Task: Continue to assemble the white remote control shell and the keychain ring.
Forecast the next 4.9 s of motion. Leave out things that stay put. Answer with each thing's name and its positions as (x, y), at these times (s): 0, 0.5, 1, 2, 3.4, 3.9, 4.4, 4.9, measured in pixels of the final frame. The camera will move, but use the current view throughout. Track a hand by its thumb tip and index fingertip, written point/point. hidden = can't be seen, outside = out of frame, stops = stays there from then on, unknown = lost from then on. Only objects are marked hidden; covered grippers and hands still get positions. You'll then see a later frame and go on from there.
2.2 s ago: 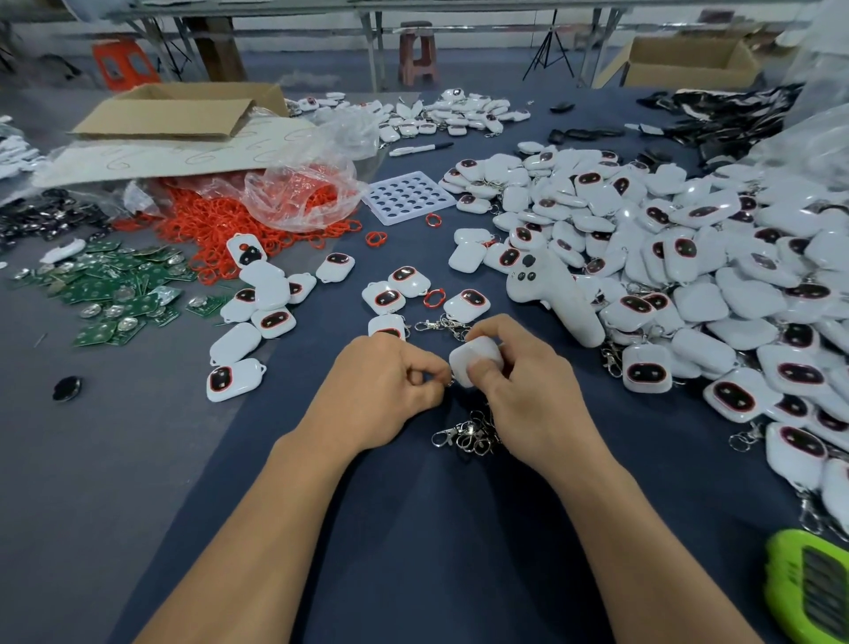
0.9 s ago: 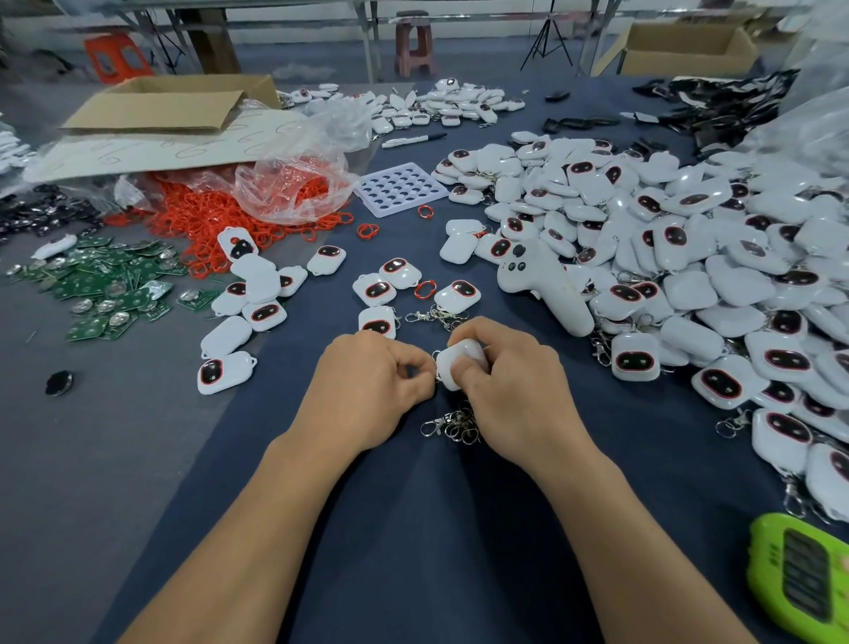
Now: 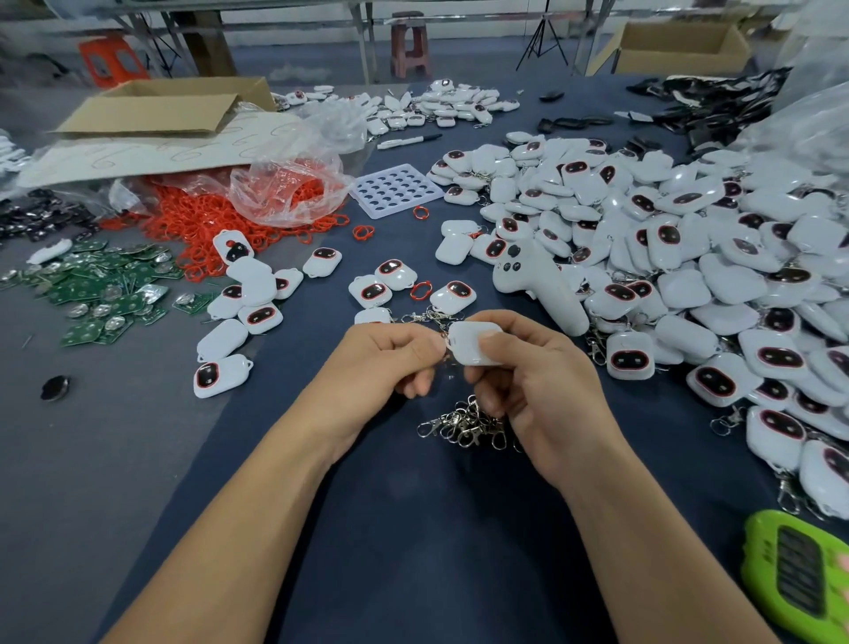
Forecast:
white remote shell: (474, 343) (476, 350) (479, 340) (482, 342) (483, 348) (449, 348) (466, 338) (521, 296)
metal keychain clasp with ring: (447, 356) (446, 359) (448, 364) (451, 355) (427, 359) (426, 340) (425, 318) hidden
left hand: (447, 341)/(452, 366) (447, 364)/(447, 374) (456, 345)/(455, 376) (447, 359)/(430, 384) (450, 351)/(447, 352) (438, 328)/(450, 334) (415, 307)/(433, 332) (422, 338)/(439, 318)
right hand: (474, 340)/(462, 334) (479, 350)/(466, 338) (479, 337)/(465, 327) (478, 339)/(468, 330) (483, 356)/(469, 331) (467, 374)/(450, 323) (472, 341)/(447, 330) (507, 332)/(501, 293)

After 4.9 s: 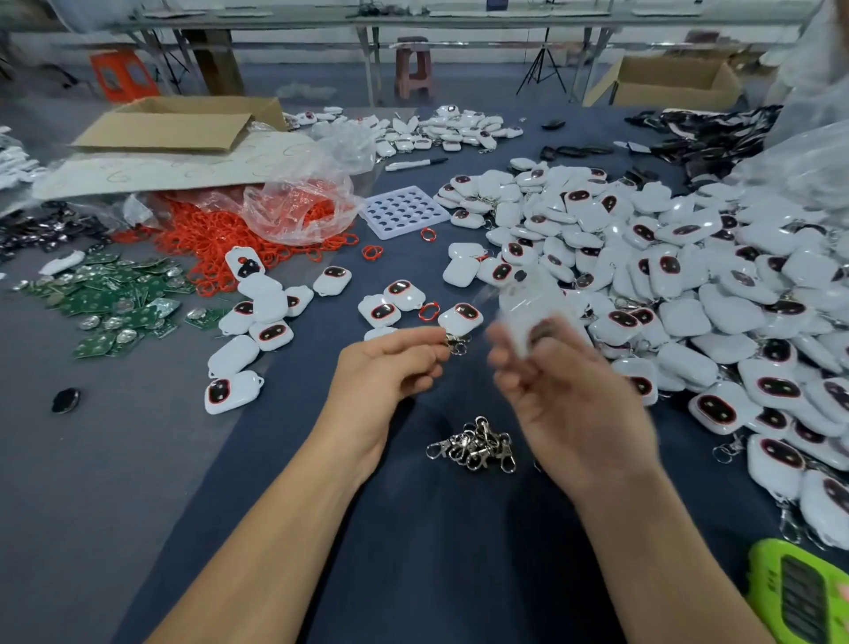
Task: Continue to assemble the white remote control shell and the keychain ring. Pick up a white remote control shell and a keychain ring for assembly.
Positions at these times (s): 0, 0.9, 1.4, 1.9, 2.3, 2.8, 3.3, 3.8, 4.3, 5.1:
white remote shell: (269, 304) (269, 304) (269, 304) (269, 304) (269, 304) (269, 304) (269, 304) (269, 304) (423, 391) (512, 362)
white remote shell: (272, 333) (270, 335) (290, 344) (314, 355) (337, 366) (338, 375) (396, 331) stops
white remote shell: (297, 300) (297, 300) (297, 300) (297, 300) (292, 287) (318, 309) (352, 337) stops
white remote shell: (332, 280) (332, 280) (332, 280) (332, 280) (332, 280) (350, 320) (354, 333) (382, 346) (386, 347) (395, 333)
white remote shell: (256, 285) (256, 285) (256, 285) (256, 285) (256, 285) (256, 285) (287, 273) (376, 326) (381, 309) (381, 309)
left hand: (432, 359)/(450, 340) (286, 332)/(219, 296) (312, 310)/(287, 288) (342, 336)/(332, 339) (314, 279)/(328, 268) (364, 328)/(371, 295) (321, 292)/(304, 267) (399, 345)/(391, 298) (404, 419)/(408, 355) (486, 439)/(483, 433)
right hand: (519, 357)/(514, 320) (516, 375)/(503, 342) (485, 390)/(467, 369) (480, 393)/(457, 370) (480, 386)/(458, 366) (478, 384)/(456, 365) (480, 385)/(457, 367) (464, 413)/(433, 396) (408, 412)/(405, 359) (498, 381)/(497, 340)

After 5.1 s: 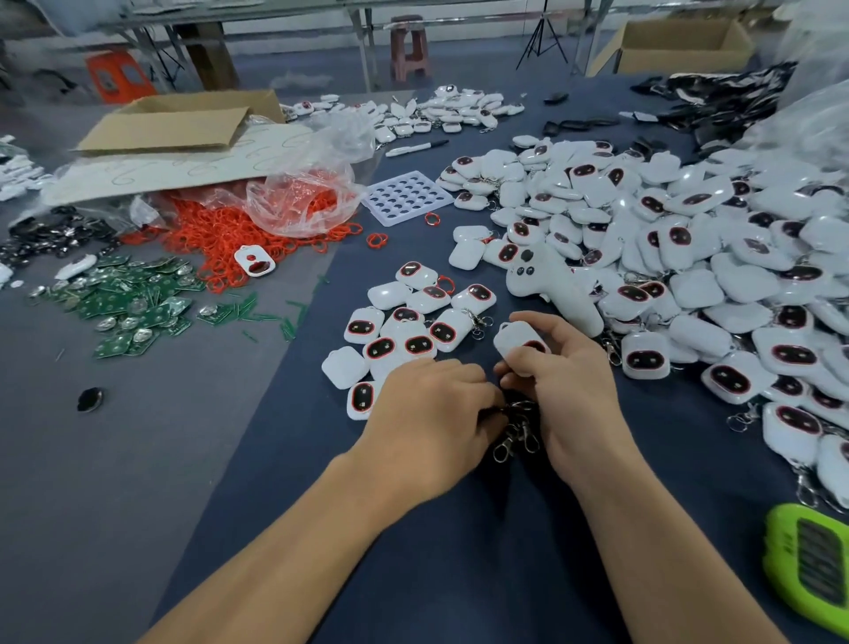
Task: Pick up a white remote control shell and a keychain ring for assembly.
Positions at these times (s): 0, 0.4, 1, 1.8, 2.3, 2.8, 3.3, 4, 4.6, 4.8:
white remote shell: (521, 343) (542, 347) (517, 349) (510, 369) (531, 352) (525, 362) (525, 368) (525, 372) (526, 394) (528, 394)
metal keychain clasp with ring: hidden hidden (470, 346) (474, 346) (476, 346) (477, 363) (477, 369) (475, 369) (476, 385) (470, 381)
left hand: (498, 419)/(495, 414) (480, 338)/(483, 355) (458, 338)/(466, 337) (447, 352)/(465, 341) (474, 354)/(484, 318) (469, 351)/(478, 332) (470, 370)/(481, 347) (465, 383)/(479, 377) (468, 403)/(477, 401) (462, 399)/(470, 400)
right hand: (508, 361)/(505, 321) (519, 356)/(515, 329) (465, 370)/(472, 353) (484, 384)/(457, 377) (478, 347)/(475, 340) (483, 361)/(478, 345) (483, 359)/(473, 350) (477, 365)/(468, 362) (476, 382)/(469, 382) (477, 384)/(471, 383)

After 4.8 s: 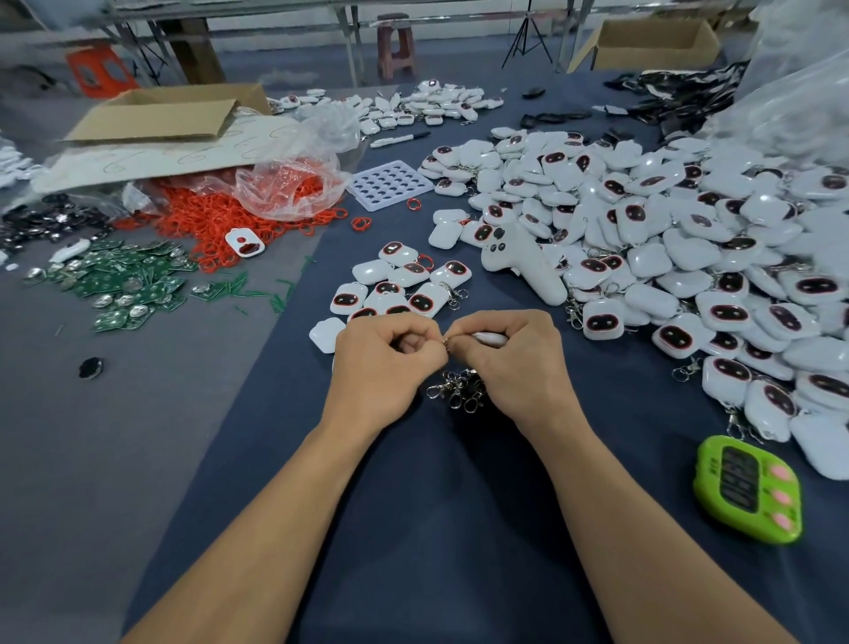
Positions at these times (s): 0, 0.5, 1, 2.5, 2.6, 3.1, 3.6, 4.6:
white remote shell: (490, 339) (489, 334) (496, 331) (479, 329) (479, 328) (484, 323) (480, 331) (487, 317)
metal keychain clasp with ring: (444, 340) (450, 343) (458, 339) hidden hidden (458, 339) (459, 330) (462, 309)
left hand: (436, 354)/(443, 355) (439, 354)/(451, 346) (447, 352)/(460, 344) (451, 348)/(455, 354) (450, 347)/(451, 358) (446, 349)/(449, 363) (444, 348)/(453, 358) (457, 310)/(476, 299)
right hand: (451, 345)/(444, 341) (450, 339)/(444, 337) (461, 335)/(450, 333) (478, 325)/(467, 311) (478, 325)/(467, 312) (486, 322)/(472, 306) (482, 327)/(467, 316) (488, 320)/(478, 297)

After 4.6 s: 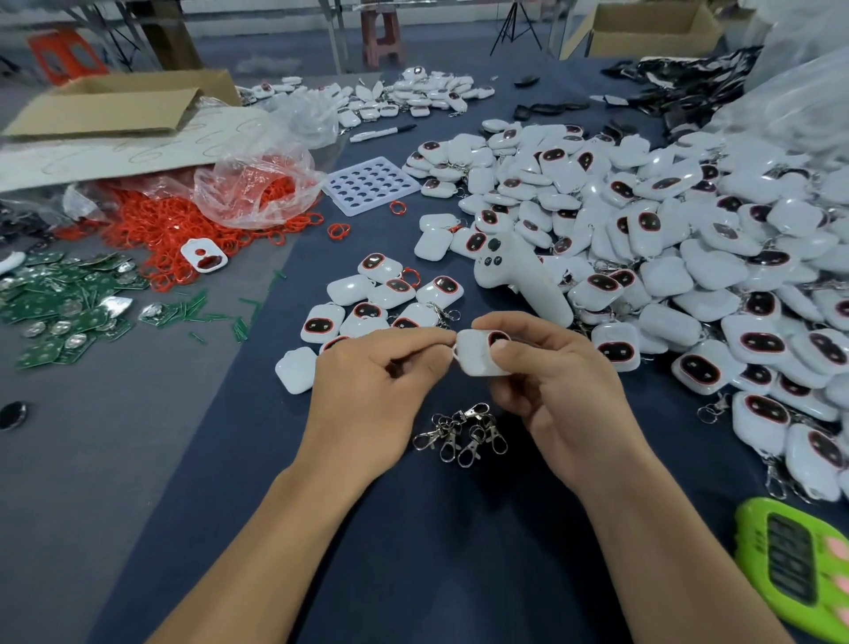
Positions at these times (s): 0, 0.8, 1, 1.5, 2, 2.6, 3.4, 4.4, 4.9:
white remote shell: (483, 352) (482, 347) (484, 351) (483, 346) (486, 343) (479, 349) (476, 358) (487, 342) (468, 361)
metal keychain clasp with ring: (454, 349) (453, 346) (452, 353) (453, 345) (465, 374) (445, 353) (445, 362) (444, 349) (430, 353)
left hand: (448, 348)/(471, 339) (449, 348)/(460, 381) (448, 360)/(427, 391) (458, 348)/(465, 364) (460, 345)/(473, 359) (445, 359)/(434, 382) (427, 373)/(415, 404) (448, 348)/(445, 354) (412, 334)/(423, 327)
right hand: (484, 354)/(473, 331) (481, 349)/(471, 325) (481, 352)/(473, 328) (482, 347)/(466, 328) (482, 347)/(472, 325) (479, 348)/(468, 328) (477, 352)/(463, 335) (484, 348)/(482, 320) (465, 377)/(471, 361)

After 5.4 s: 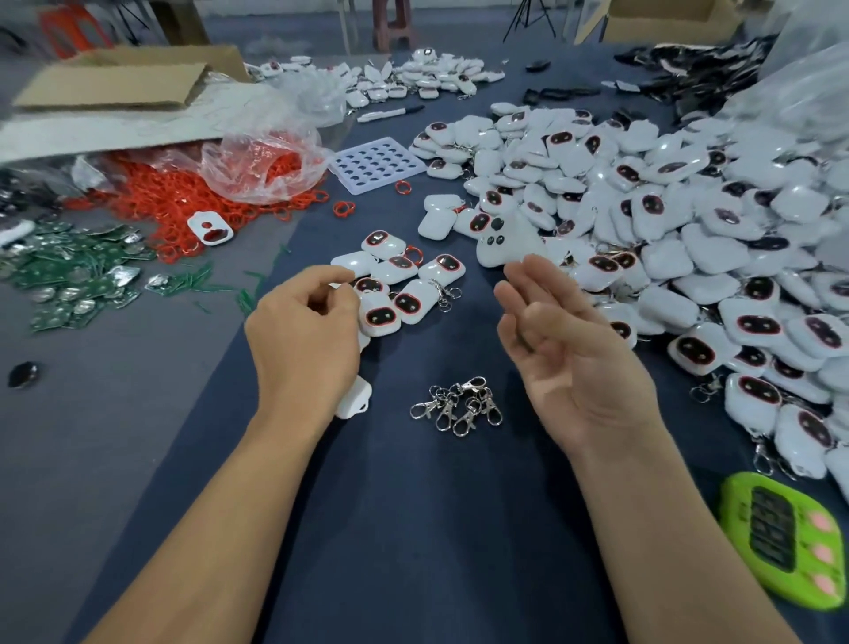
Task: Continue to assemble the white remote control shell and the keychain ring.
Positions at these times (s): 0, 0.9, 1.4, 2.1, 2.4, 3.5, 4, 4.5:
white remote shell: (353, 396) (409, 369) (512, 327) (508, 331) (526, 329) hidden hidden (509, 352)
metal keychain clasp with ring: hidden hidden hidden (461, 332) (477, 336) hidden (452, 336) (435, 328)
left hand: (341, 288)/(363, 280) (372, 294)/(389, 281) (481, 390)/(481, 368) (453, 333)/(471, 330) (448, 345)/(466, 326) (435, 332)/(458, 328) (450, 347)/(458, 335) (423, 314)/(431, 310)
right hand: (518, 318)/(523, 266) (408, 385)/(385, 366) (486, 332)/(481, 309) (460, 341)/(461, 321) (475, 328)/(482, 321) (451, 341)/(457, 349) (454, 332)/(453, 333) (465, 332)/(459, 330)

